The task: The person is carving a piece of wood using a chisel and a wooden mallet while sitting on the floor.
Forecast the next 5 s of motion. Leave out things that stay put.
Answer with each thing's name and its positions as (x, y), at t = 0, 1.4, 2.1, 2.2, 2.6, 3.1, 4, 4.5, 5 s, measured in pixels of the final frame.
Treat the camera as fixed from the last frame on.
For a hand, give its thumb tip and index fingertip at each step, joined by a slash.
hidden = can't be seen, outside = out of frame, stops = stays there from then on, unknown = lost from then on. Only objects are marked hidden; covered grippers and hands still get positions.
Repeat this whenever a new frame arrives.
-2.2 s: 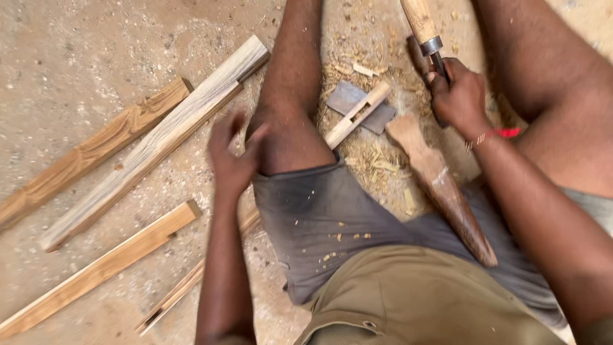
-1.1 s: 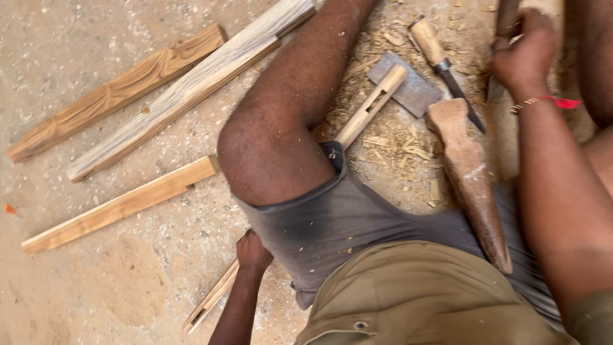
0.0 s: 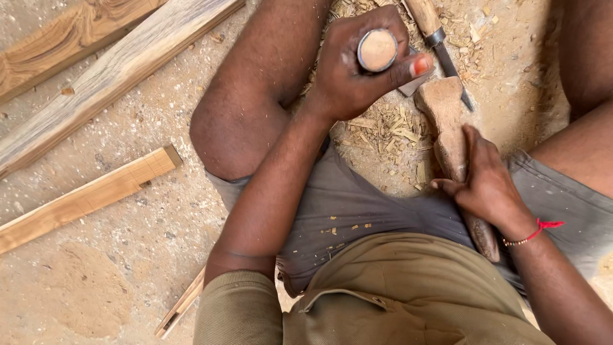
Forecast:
wide chisel with dark metal-ringed handle: (377, 54) (391, 71) (380, 53) (384, 89) (415, 83) (408, 93) (403, 88) stops
club-shaped wooden mallet: (462, 168) (538, 86) (474, 57) (466, 103) (457, 200) (467, 187) stops
left hand: (421, 69)/(397, 67) (411, 89)/(400, 77) (408, 84)/(406, 61) (412, 83)/(411, 61) (449, 90)/(445, 62) (487, 128)/(473, 107) (491, 110)/(472, 98) (490, 108)/(473, 94) (488, 108)/(472, 92)
right hand: (439, 183)/(471, 122) (471, 146)/(494, 69) (457, 134)/(495, 30) (460, 147)/(503, 46) (451, 189)/(456, 154) (386, 94)/(384, 71) (384, 96)/(384, 69) (382, 94)/(384, 67) (385, 82)/(383, 69)

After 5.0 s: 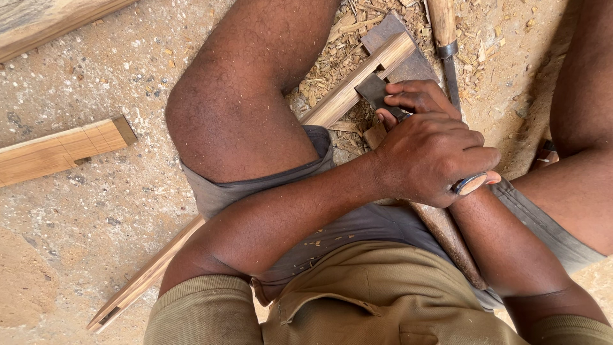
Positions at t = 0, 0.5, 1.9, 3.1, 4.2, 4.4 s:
left hand: (495, 184)/(485, 161) (496, 184)/(482, 160) (483, 173)/(495, 151) unknown
right hand: (395, 108)/(396, 89) (382, 118)/(395, 86) (427, 100)/(418, 80) unknown

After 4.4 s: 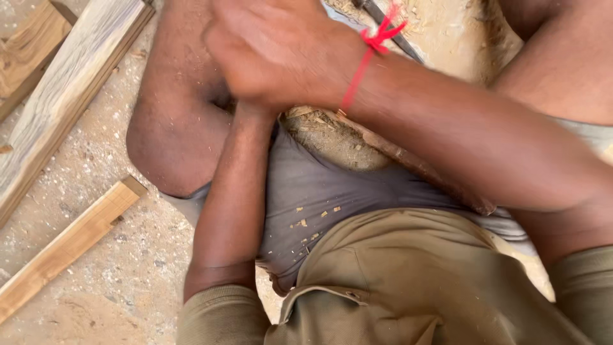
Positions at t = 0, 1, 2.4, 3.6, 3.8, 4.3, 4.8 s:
wide chisel with dark metal-ringed handle: hidden (232, 51) (343, 73) (342, 55) hidden hidden hidden
left hand: (301, 47)/(282, 25) (294, 34)/(278, 31) (404, 91)/(397, 72) (361, 50)/(358, 33) (340, 45)/(337, 28) (324, 44)/(320, 33) (319, 46)/(315, 39)

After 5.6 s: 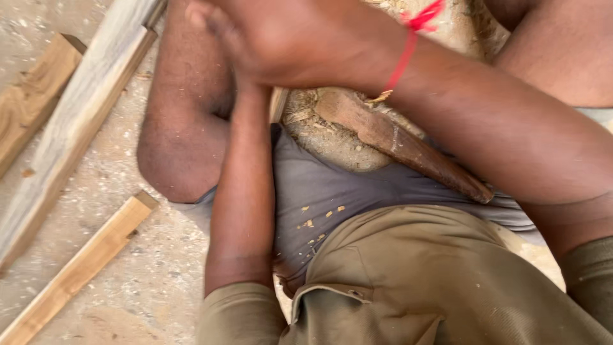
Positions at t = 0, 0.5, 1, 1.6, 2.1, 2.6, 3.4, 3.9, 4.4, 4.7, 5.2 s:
wide chisel with dark metal-ringed handle: hidden (228, 37) (259, 53) hidden hidden (197, 50) (272, 63) (266, 64) (265, 63) (265, 62) (253, 58)
left hand: (266, 17)/(270, 18) outside (295, 37)/(285, 31) (235, 56)/(246, 43) (306, 47)/(298, 47) (135, 22)/(159, 44) (293, 51)/(277, 68) (286, 44)/(273, 70) (289, 44)/(271, 68) (284, 48)/(272, 60) (289, 46)/(280, 45)
right hand: (212, 29)/(221, 28) outside/(353, 11) (343, 47)/(340, 38) (221, 88)/(249, 69) (207, 59)/(227, 57) (345, 0)/(336, 8) (301, 72)/(289, 59) (301, 71)/(298, 63) (306, 65)/(292, 54) (307, 65)/(294, 55) unknown

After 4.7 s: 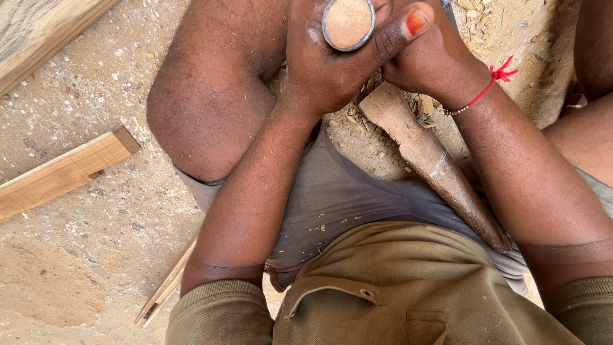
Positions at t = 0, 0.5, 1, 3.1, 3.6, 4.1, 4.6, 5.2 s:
wide chisel with dark metal-ringed handle: (348, 26) (353, 22) (370, 27) (329, 40) (332, 34) hidden hidden hidden
left hand: (412, 31)/(378, 36) (412, 28)/(393, 19) (414, 44)/(407, 27) (400, 31)/(362, 55) (402, 27)/(370, 45) (374, 27)/(348, 21) (359, 41)/(345, 36) (374, 33)/(367, 29)

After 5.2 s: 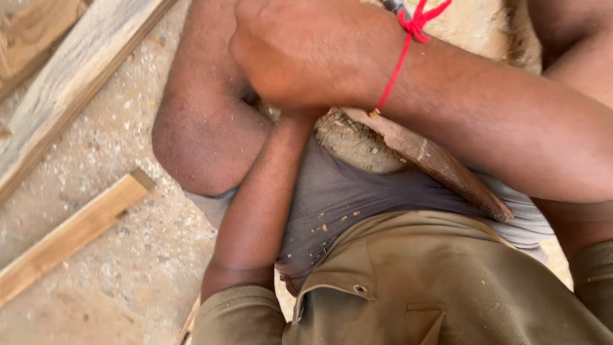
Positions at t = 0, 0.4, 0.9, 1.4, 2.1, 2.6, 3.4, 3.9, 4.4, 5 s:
wide chisel with dark metal-ringed handle: hidden hidden hidden (295, 44) (291, 30) (353, 41) hidden hidden (317, 64) (326, 58)
left hand: (336, 41)/(330, 39) (344, 22)/(341, 27) (354, 57)/(336, 28) (348, 27)/(322, 40) (337, 15)/(312, 34) (388, 43)/(366, 10) (383, 41)/(382, 24) (378, 50)/(377, 34) (369, 59)/(344, 60) (366, 51)/(351, 23)
right hand: (276, 62)/(280, 54) (300, 72)/(306, 59) (310, 46)/(308, 30) outside outside outside (264, 98)/(257, 88) (271, 87)/(281, 77) outside (205, 1)/(198, 1)

